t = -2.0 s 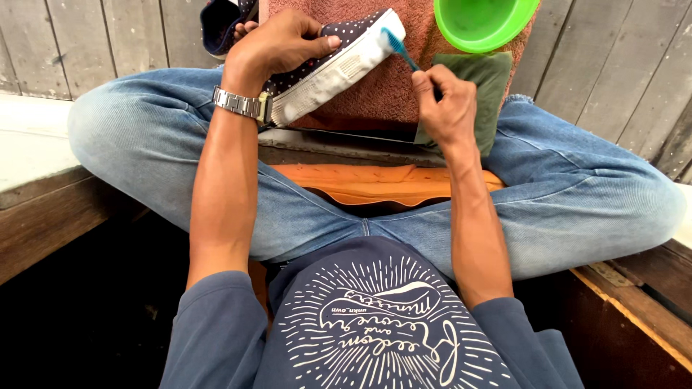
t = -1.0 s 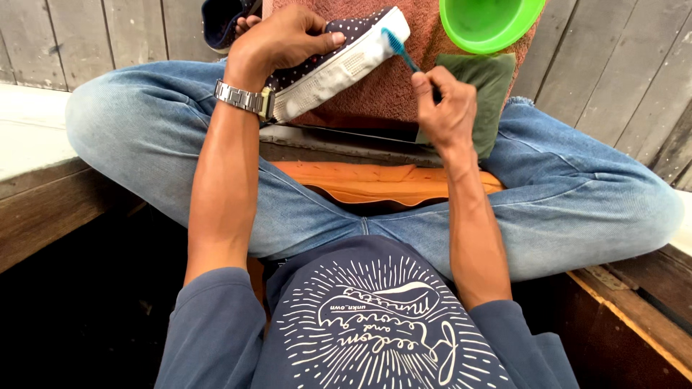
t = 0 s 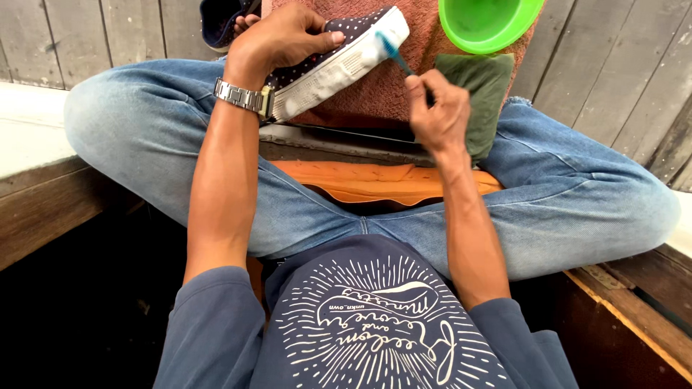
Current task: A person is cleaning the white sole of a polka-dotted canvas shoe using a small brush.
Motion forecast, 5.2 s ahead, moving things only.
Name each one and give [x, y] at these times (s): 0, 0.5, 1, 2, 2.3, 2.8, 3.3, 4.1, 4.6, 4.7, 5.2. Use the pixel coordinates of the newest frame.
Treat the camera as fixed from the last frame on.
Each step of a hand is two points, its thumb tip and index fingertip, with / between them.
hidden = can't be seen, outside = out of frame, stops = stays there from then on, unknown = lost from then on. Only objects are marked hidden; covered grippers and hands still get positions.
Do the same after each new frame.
polka-dotted canvas shoe with white sole: [333, 64] [333, 65] [334, 65] [334, 65] [333, 65] [336, 64] [335, 64] [335, 63] [341, 62] [351, 58] [349, 56]
blue toothbrush: [405, 67] [398, 74] [394, 76] [402, 72] [392, 79] [402, 74] [398, 73] [397, 73] [415, 70] [415, 72] [386, 89]
left hand: [341, 37]/[308, 52] [344, 37]/[311, 52] [343, 37]/[309, 50] [344, 38]/[307, 49] [343, 36]/[306, 47] [344, 36]/[310, 49] [342, 36]/[311, 50] [342, 35]/[314, 52] [346, 23]/[317, 39] [349, 19]/[334, 41] [349, 18]/[323, 37]
right hand: [410, 78]/[420, 97] [403, 83]/[410, 98] [400, 86]/[410, 103] [409, 83]/[416, 103] [398, 89]/[408, 105] [408, 86]/[416, 103] [405, 86]/[414, 101] [403, 86]/[414, 104] [422, 85]/[431, 104] [423, 87]/[432, 106] [393, 97]/[407, 110]

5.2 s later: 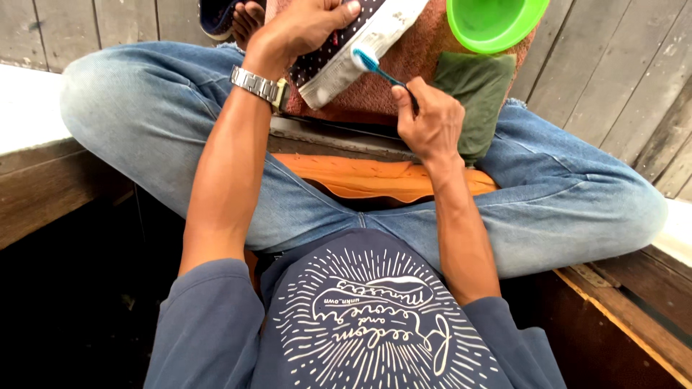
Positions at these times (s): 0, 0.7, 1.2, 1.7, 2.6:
left hand: [357, 4]/[329, 22] [363, 3]/[360, 21] [365, 7]/[341, 25] [358, 7]/[345, 26] [353, 13]/[350, 24]

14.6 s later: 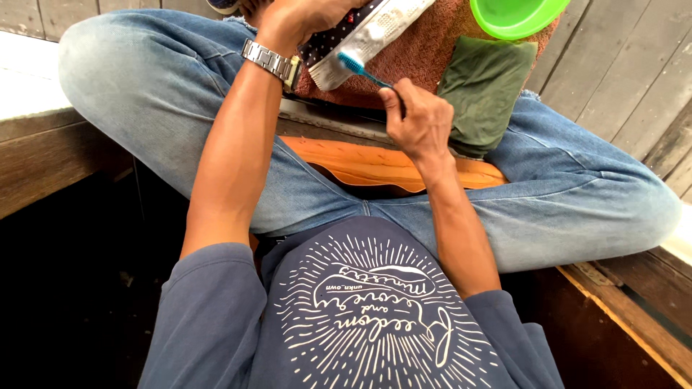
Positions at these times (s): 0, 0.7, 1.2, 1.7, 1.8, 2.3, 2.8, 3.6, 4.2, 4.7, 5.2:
blue toothbrush: [375, 80] [395, 61] [400, 60] [391, 69] [402, 58] [418, 53] [399, 65] [398, 59] [441, 50] [397, 61] [398, 60]
right hand: [388, 88]/[403, 101] [398, 78]/[413, 94] [405, 73]/[420, 90] [402, 76]/[418, 93] [404, 73]/[417, 92] [422, 65]/[437, 83] [410, 72]/[425, 90] [411, 67]/[428, 87] [445, 61]/[454, 82] [412, 70]/[426, 88] [412, 70]/[427, 87]

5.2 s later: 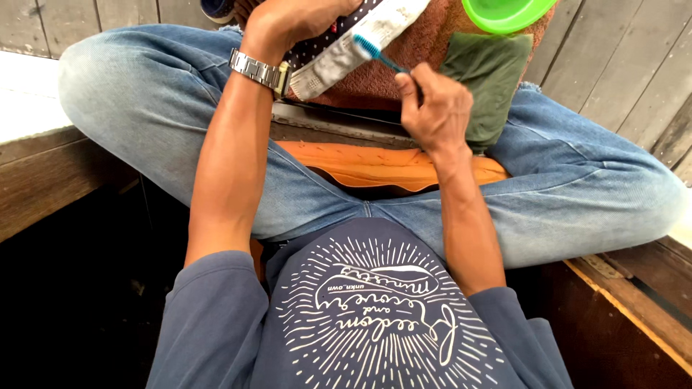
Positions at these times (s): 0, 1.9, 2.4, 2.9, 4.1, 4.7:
blue toothbrush: [390, 65] [411, 51] [393, 60] [394, 64] [417, 46] [427, 41]
right hand: [404, 73]/[420, 89] [417, 62]/[430, 81] [402, 71]/[417, 90] [400, 73]/[413, 88] [421, 58]/[431, 76] [432, 52]/[445, 72]

